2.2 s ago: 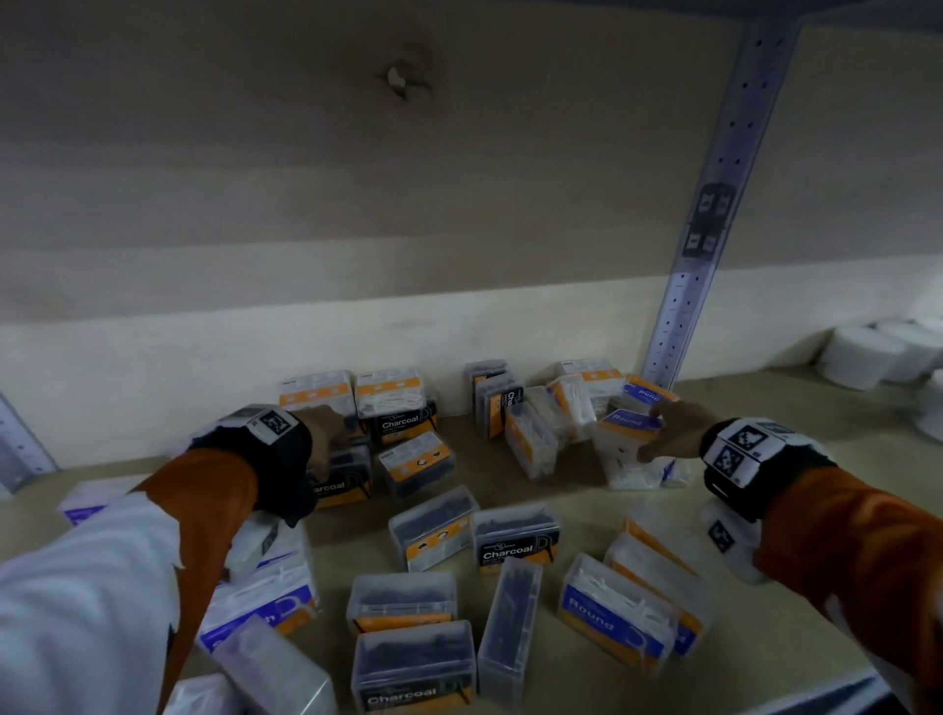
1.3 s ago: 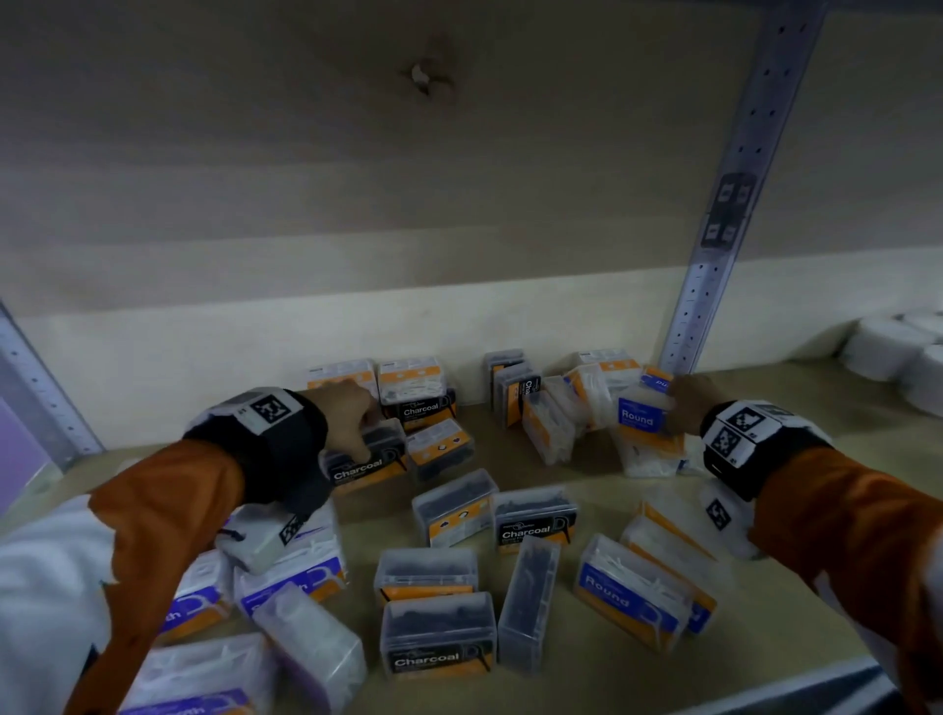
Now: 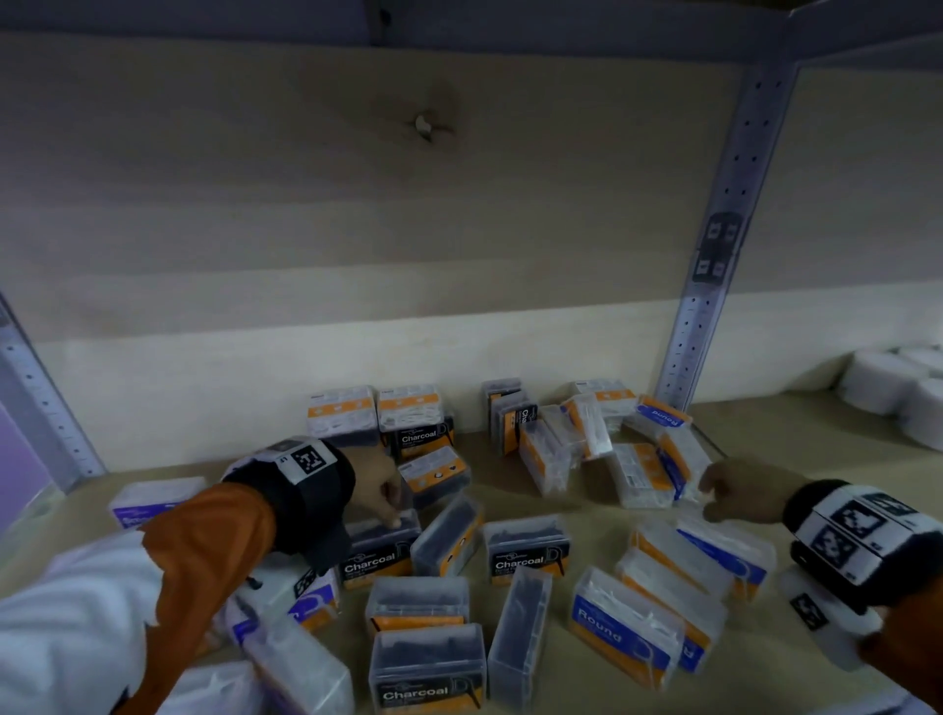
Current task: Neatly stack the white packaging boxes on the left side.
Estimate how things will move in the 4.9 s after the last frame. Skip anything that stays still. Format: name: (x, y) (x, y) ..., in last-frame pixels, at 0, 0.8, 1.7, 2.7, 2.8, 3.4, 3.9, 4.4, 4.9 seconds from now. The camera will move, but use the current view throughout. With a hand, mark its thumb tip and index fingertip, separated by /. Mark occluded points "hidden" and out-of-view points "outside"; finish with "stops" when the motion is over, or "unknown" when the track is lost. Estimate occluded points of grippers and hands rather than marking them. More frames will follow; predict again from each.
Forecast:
white Round floss box: (411, 407) (423, 409) (425, 409) (408, 411) (403, 421) (378, 479) (409, 551) (575, 672) outside
black Charcoal floss box: (514, 423) (509, 420) (505, 425) (523, 437) (522, 453) (520, 492) (527, 499) stops
left hand: (407, 517)/(397, 499) (406, 425)/(421, 388) (399, 426)/(420, 386) (404, 412)/(408, 376) (400, 422)/(402, 382) (370, 485)/(384, 451) (396, 568)/(419, 515) (534, 699)/(531, 633) outside/(593, 695)
right hand: (692, 501)/(691, 478) (521, 416)/(507, 388) (510, 419)/(496, 401) (532, 433)/(531, 408) (534, 447)/(532, 421) (542, 497)/(540, 469) (560, 499)/(554, 471) (640, 635)/(615, 540) (640, 628)/(620, 545)

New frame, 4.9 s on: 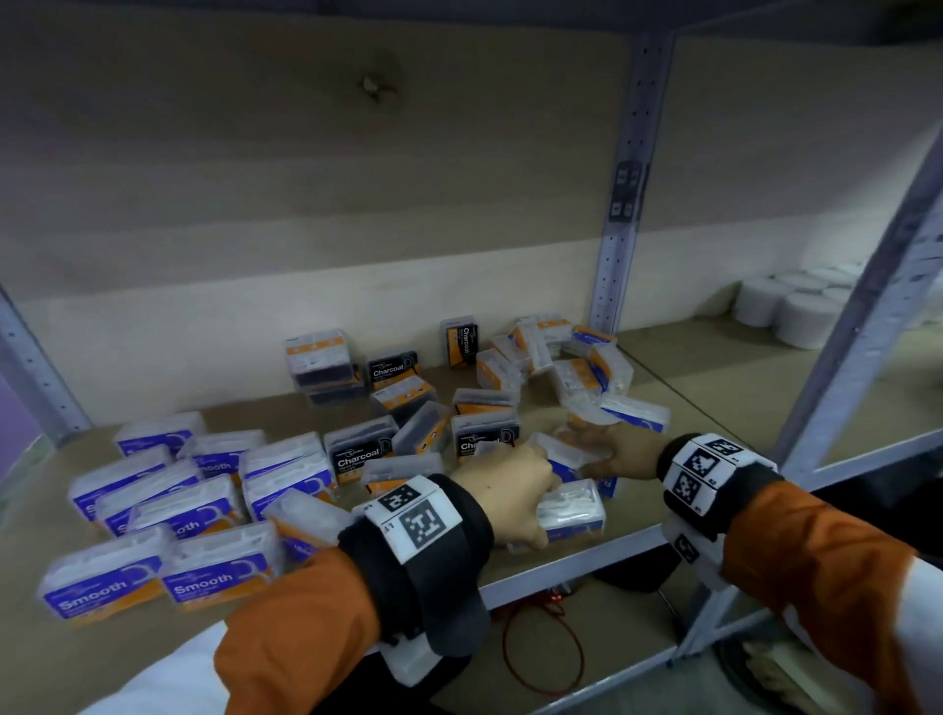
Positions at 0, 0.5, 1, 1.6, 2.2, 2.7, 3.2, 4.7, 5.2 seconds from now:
white Round floss box: (569, 510) (576, 506) (567, 503) (555, 504) (546, 505) (547, 506) (546, 506) (547, 492) (547, 492)
left hand: (538, 534)/(538, 500) (553, 516)/(543, 491) (537, 497)/(532, 489) (535, 500)/(539, 479) (541, 506)/(549, 485) (540, 507)/(553, 484) (543, 506)/(550, 484) (403, 387)/(381, 380) (395, 422)/(385, 408)
right hand: (574, 472)/(559, 423) (575, 469)/(563, 423) (573, 471)/(560, 423) (578, 471)/(560, 423) (579, 472)/(559, 428) (576, 469)/(563, 425) (573, 468)/(559, 426) (594, 366)/(612, 341) (616, 375)/(627, 360)

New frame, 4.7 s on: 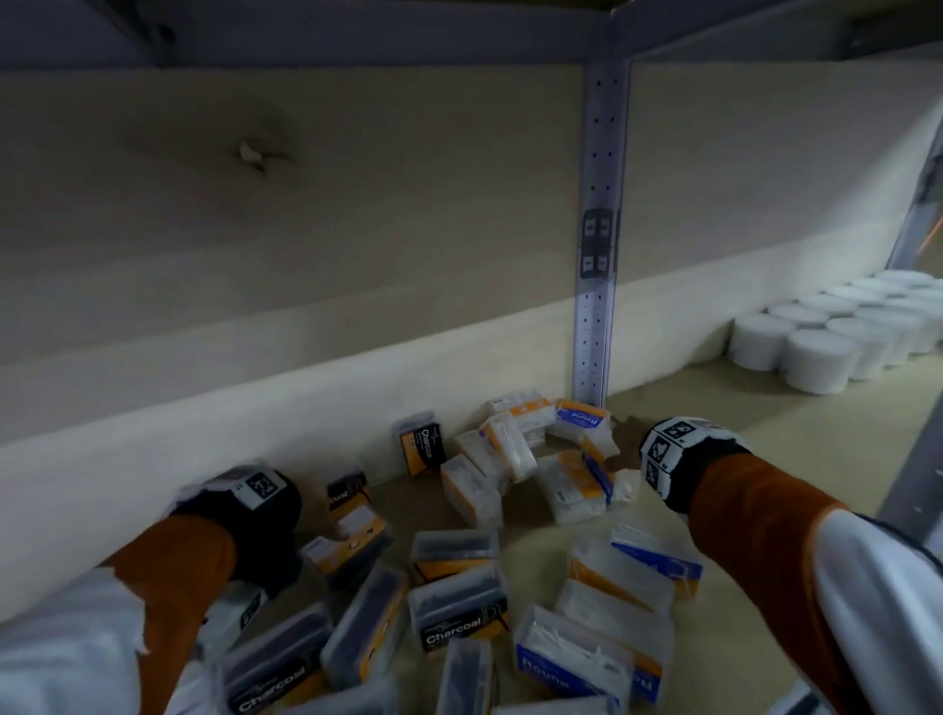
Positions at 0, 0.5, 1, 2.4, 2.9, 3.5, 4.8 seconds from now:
clear and orange Charcoal floss box: (346, 544) (358, 538) (347, 549) (317, 585) (303, 592) stops
white Round floss box: (606, 466) (615, 479) (659, 486) (663, 506) stops
white Smooth floss box: (225, 495) (225, 495) (225, 495) (225, 495) (240, 492) stops
left hand: (344, 533)/(316, 520) (337, 586)/(325, 557) (316, 550)/(315, 558) (290, 604)/(316, 554) (237, 499)/(243, 453) (233, 500)/(226, 474) (246, 469)/(237, 440)
right hand: (589, 462)/(604, 422) (616, 468)/(626, 443) (636, 492)/(667, 452) (581, 465)/(577, 433) (510, 458)/(520, 408) (508, 451)/(518, 413) (512, 438)/(534, 407)

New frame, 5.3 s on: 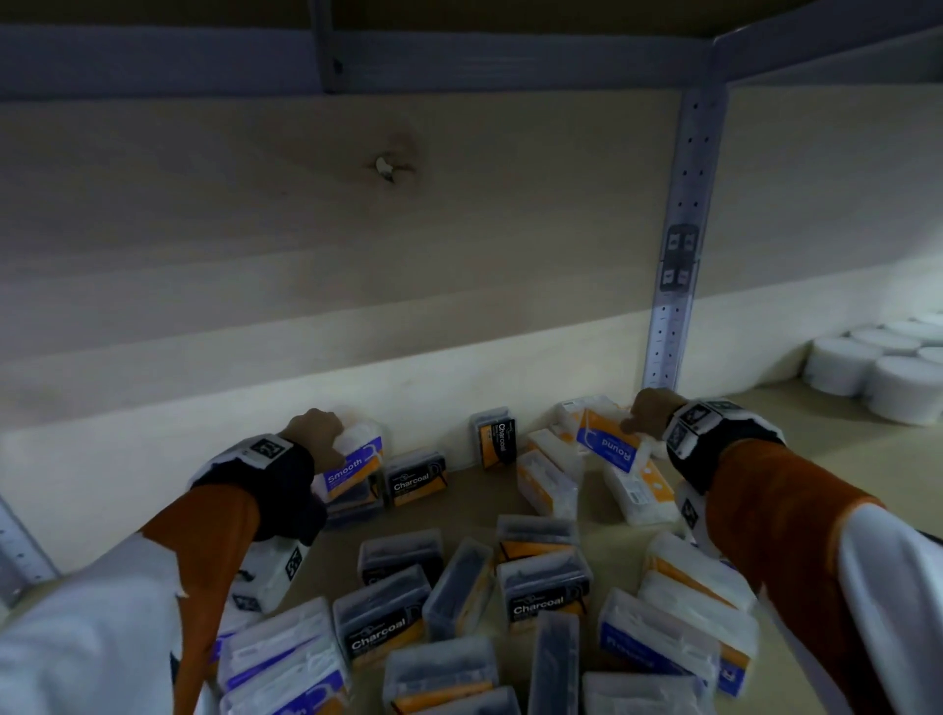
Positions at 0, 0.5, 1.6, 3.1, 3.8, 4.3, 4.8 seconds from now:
white Smooth floss box: (349, 461) (392, 478) (447, 513) outside outside outside hidden
white Round floss box: (610, 441) (639, 438) (620, 528) (628, 530) stops
black Charcoal floss box: (352, 495) (352, 495) (352, 495) (352, 495) (352, 495) (352, 495) (337, 482)
left hand: (347, 449)/(336, 419) (390, 465)/(385, 420) (436, 514)/(438, 488) outside outside (321, 699)/(343, 655) (329, 498)/(334, 490)
right hand: (615, 422)/(645, 426) (650, 417)/(666, 411) (647, 522)/(629, 492) (649, 612)/(627, 570) (630, 559)/(613, 522) (580, 473)/(571, 442) (563, 459)/(566, 425)

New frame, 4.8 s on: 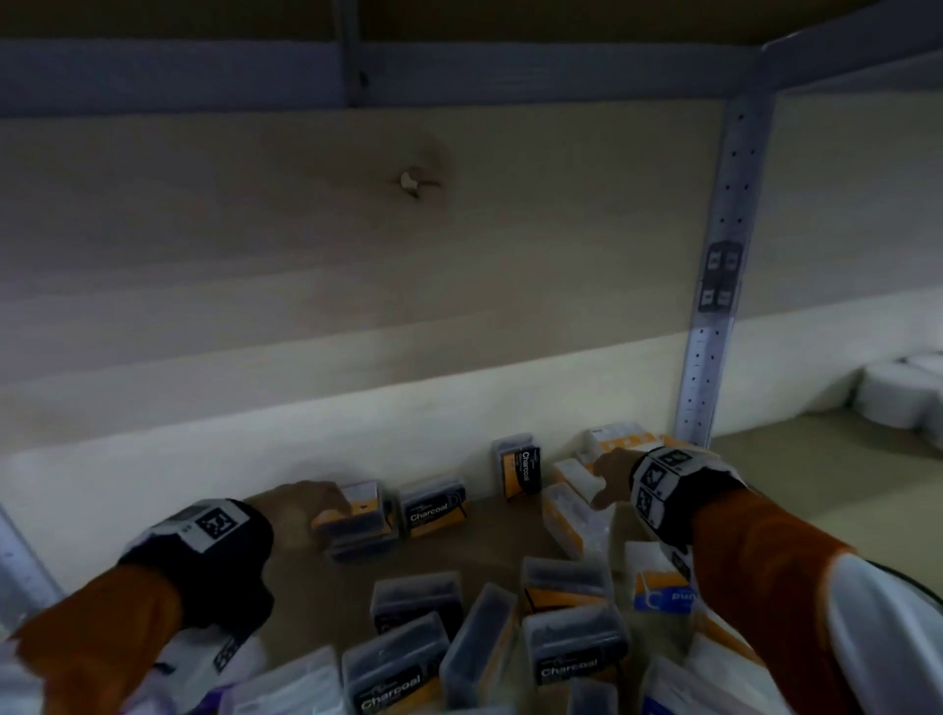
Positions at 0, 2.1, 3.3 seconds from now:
white Round floss box: (582, 481) (605, 489) (858, 566)
black Charcoal floss box: (351, 510) (359, 508) (353, 582)
left hand: (342, 528)/(348, 518) (362, 487)/(362, 465) (343, 583)/(350, 539)
right hand: (591, 491)/(595, 453) (616, 473)/(620, 451) (879, 555)/(867, 513)

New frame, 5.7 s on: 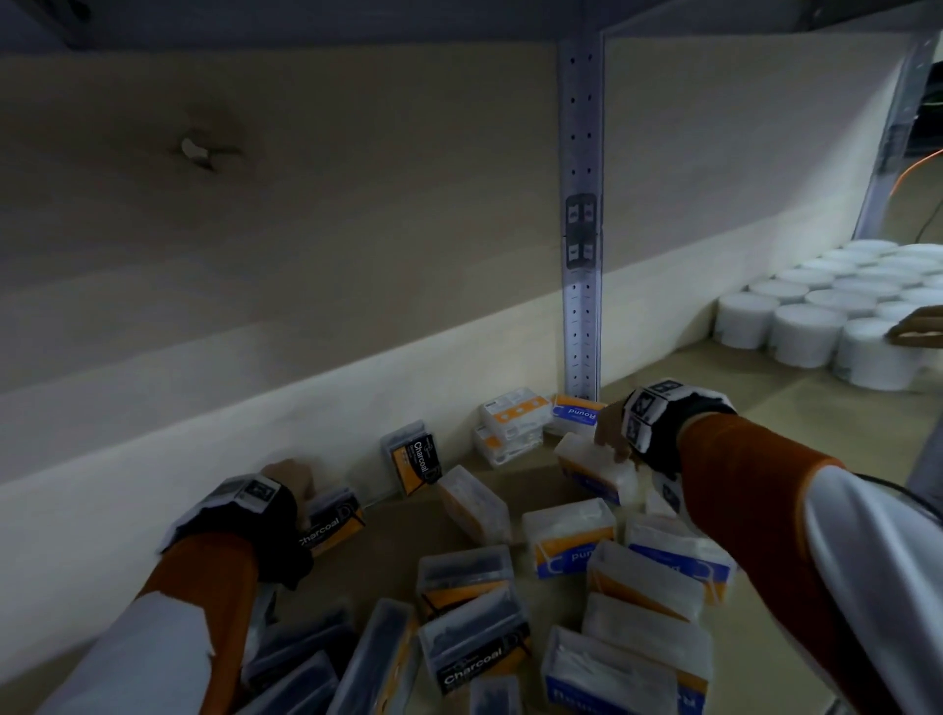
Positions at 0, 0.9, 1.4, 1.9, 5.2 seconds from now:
white Round floss box: (595, 469) (608, 481) (615, 491) (616, 490) hidden
white Round floss box: (474, 506) (474, 506) (474, 506) (474, 506) (489, 491)
black Charcoal floss box: (330, 520) (327, 523) (357, 562) (369, 570) (362, 573)
left hand: (307, 509)/(297, 517) (310, 511)/(291, 505) (334, 562)/(347, 534) (345, 575)/(354, 542) (242, 561)/(237, 550)
right hand: (604, 451)/(603, 438) (622, 463)/(594, 434) (627, 473)/(606, 451) (618, 462)/(599, 438) (498, 472)/(487, 448)

